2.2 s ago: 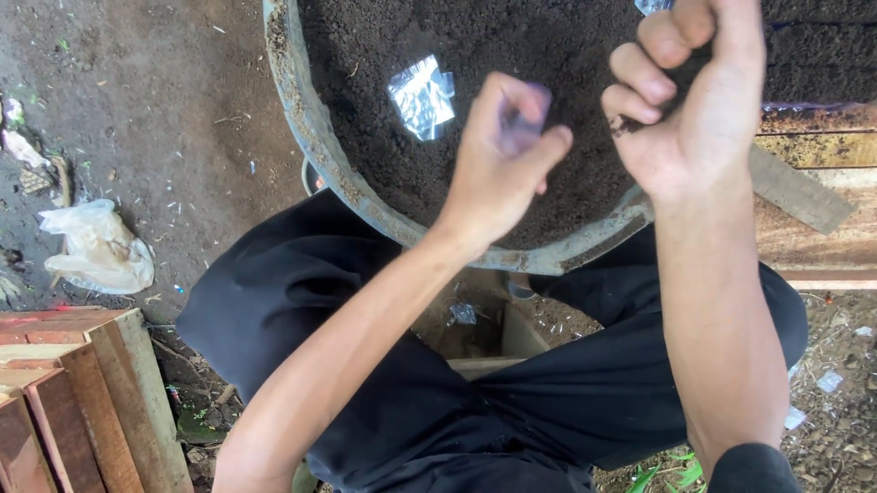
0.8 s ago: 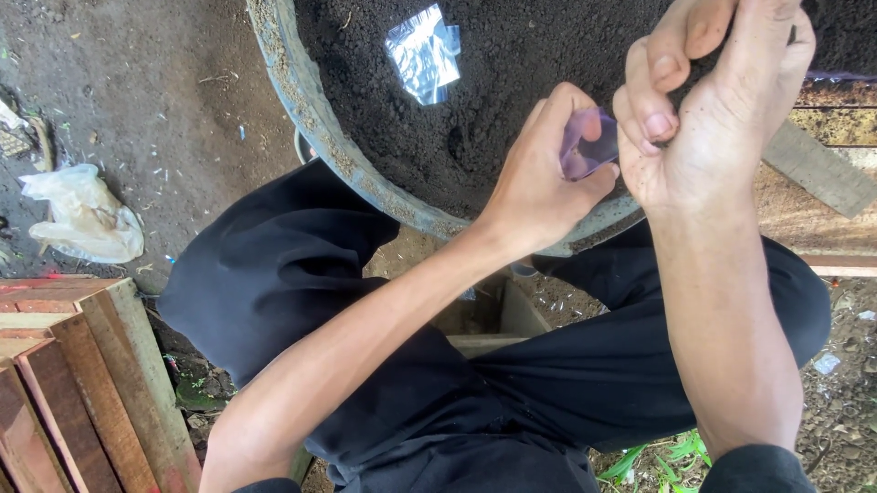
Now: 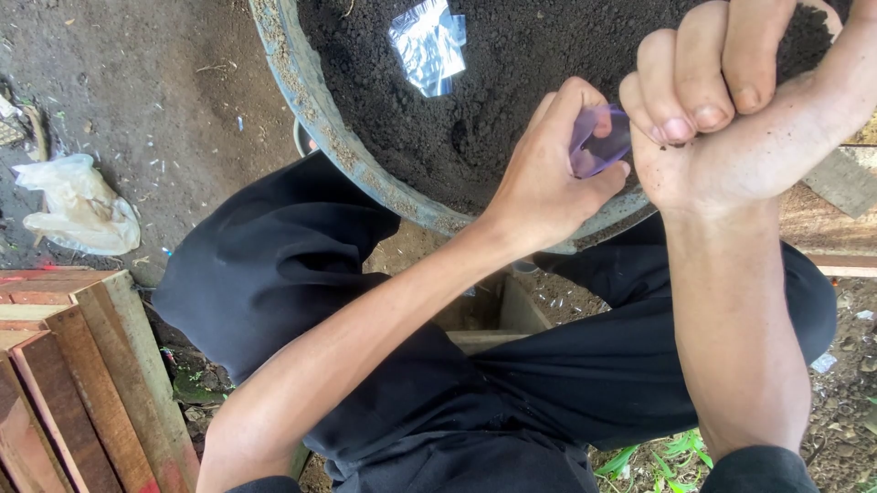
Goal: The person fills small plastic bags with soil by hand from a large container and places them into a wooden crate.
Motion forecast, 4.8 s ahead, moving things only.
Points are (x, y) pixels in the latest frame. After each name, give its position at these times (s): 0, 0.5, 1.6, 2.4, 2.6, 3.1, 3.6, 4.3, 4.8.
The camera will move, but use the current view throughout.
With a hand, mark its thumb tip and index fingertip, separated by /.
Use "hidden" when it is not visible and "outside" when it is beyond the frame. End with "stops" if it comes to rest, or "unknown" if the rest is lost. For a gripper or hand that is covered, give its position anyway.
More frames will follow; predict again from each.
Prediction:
small purple translucent plastic bag: (600, 141) (598, 140) (597, 136) (596, 133) (596, 133) (536, 101) (498, 72) (478, 50) (496, 58)
left hand: (616, 168)/(608, 137) (613, 172)/(604, 137) (621, 174)/(597, 130) (635, 168)/(597, 129) (650, 172)/(604, 126) (489, 45)/(558, 82) (398, 19)/(495, 27) outside/(468, 12) (416, 9)/(491, 20)
right hand: outside/(752, 106) outside/(743, 80) outside/(727, 68) (833, 73)/(723, 116) (853, 112)/(714, 111) (640, 68)/(665, 41) (505, 143)/(544, 30) (510, 132)/(505, 149) outside

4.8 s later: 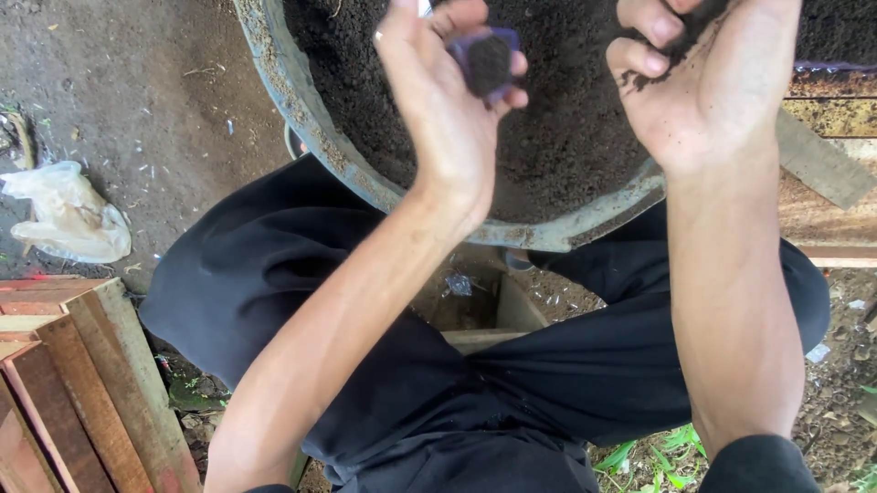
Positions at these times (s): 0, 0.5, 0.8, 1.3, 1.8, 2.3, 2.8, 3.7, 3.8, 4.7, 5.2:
small purple translucent plastic bag: (486, 63) (555, 134) (557, 130) (554, 130) (551, 126) (540, 98) (554, 69) outside outside outside hidden
left hand: (405, 16)/(480, 25) (507, 79)/(560, 97) (502, 74)/(559, 90) (502, 73)/(560, 89) (501, 69)/(561, 87) (478, 32)/(550, 50) (468, 36)/(543, 40) (541, 44)/(556, 13) (574, 46)/(568, 9) (623, 49)/(596, 15) (673, 151)/(623, 103)
right hand: outside outside/(708, 85) outside/(672, 72) outside/(668, 100) (798, 14)/(636, 98) (530, 140)/(572, 78) (540, 101)/(560, 61) outside outside outside outside

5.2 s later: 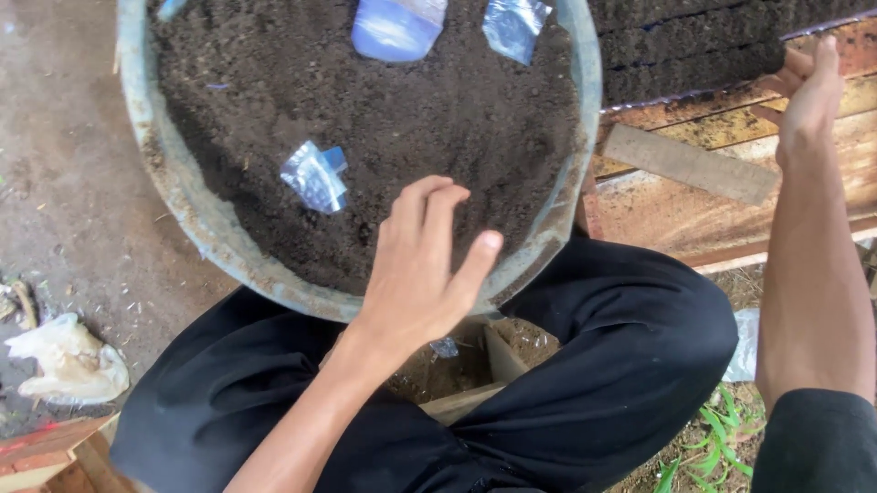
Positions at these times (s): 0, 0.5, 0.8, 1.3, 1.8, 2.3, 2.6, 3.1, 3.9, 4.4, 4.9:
small purple translucent plastic bag: (312, 177) (312, 177) (302, 155) (366, 193) (389, 213) (380, 180) (376, 206) (370, 198) (363, 219) (367, 208) (357, 208)
left hand: (493, 235)/(466, 195) (356, 176)/(299, 176) (321, 189)/(310, 178) (345, 228)/(352, 232) (344, 222)/(360, 207) (373, 212)/(367, 222) (384, 218)/(376, 220) (362, 207)/(364, 214) (338, 198)/(351, 210) (366, 261)/(348, 173) (292, 176)/(321, 193)
right hand: (830, 46)/(787, 50) (662, 27)/outside (471, 172)/(490, 111) (369, 241)/(332, 154) (371, 201)/(375, 154) (411, 223)/(420, 156) (378, 261)/(368, 199) (386, 253)/(365, 182) (385, 284)/(374, 207) (406, 301)/(348, 216) (408, 302)/(347, 197)

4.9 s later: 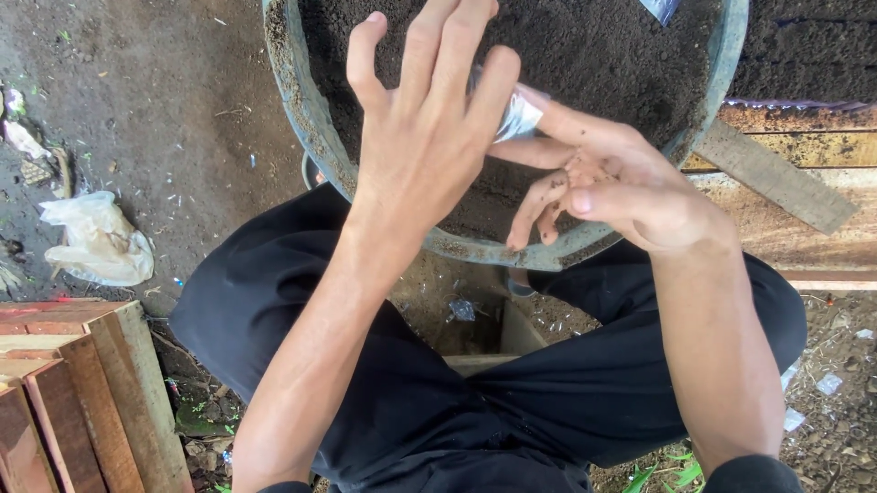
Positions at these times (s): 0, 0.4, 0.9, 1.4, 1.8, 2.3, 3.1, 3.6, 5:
small purple translucent plastic bag: (510, 110) (481, 80) (406, 53) (406, 55) (400, 42) (550, 133) (567, 156) stops
left hand: (473, 52)/(495, 77) (481, 91)/(475, 66) (457, 61)/(435, 44) (463, 59)/(436, 51) (468, 38)/(437, 37) (587, 142)/(558, 131) (591, 177)/(579, 153) (596, 177)/(578, 154) (601, 178)/(576, 149)
right hand: (564, 205)/(507, 93) (587, 94)/(579, 69) (383, 223)/(376, 194) (398, 204)/(407, 198) (562, 9)/(529, 71) outside/(739, 38) outside/(670, 69) outside/(665, 89) (674, 10)/(660, 91)

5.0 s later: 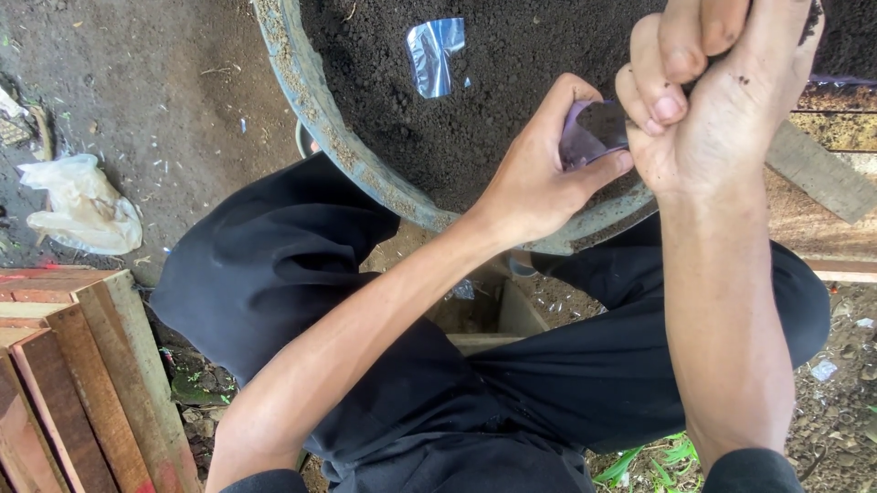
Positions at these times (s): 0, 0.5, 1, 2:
small purple translucent plastic bag: (593, 134) (592, 133) (593, 131) (556, 128)
left hand: (631, 159)/(605, 125) (627, 166)/(605, 125) (629, 171)/(604, 122) (504, 67)/(560, 91)
right hand: outside/(721, 56) outside/(727, 80) outside/(756, 104) outside/(688, 97)

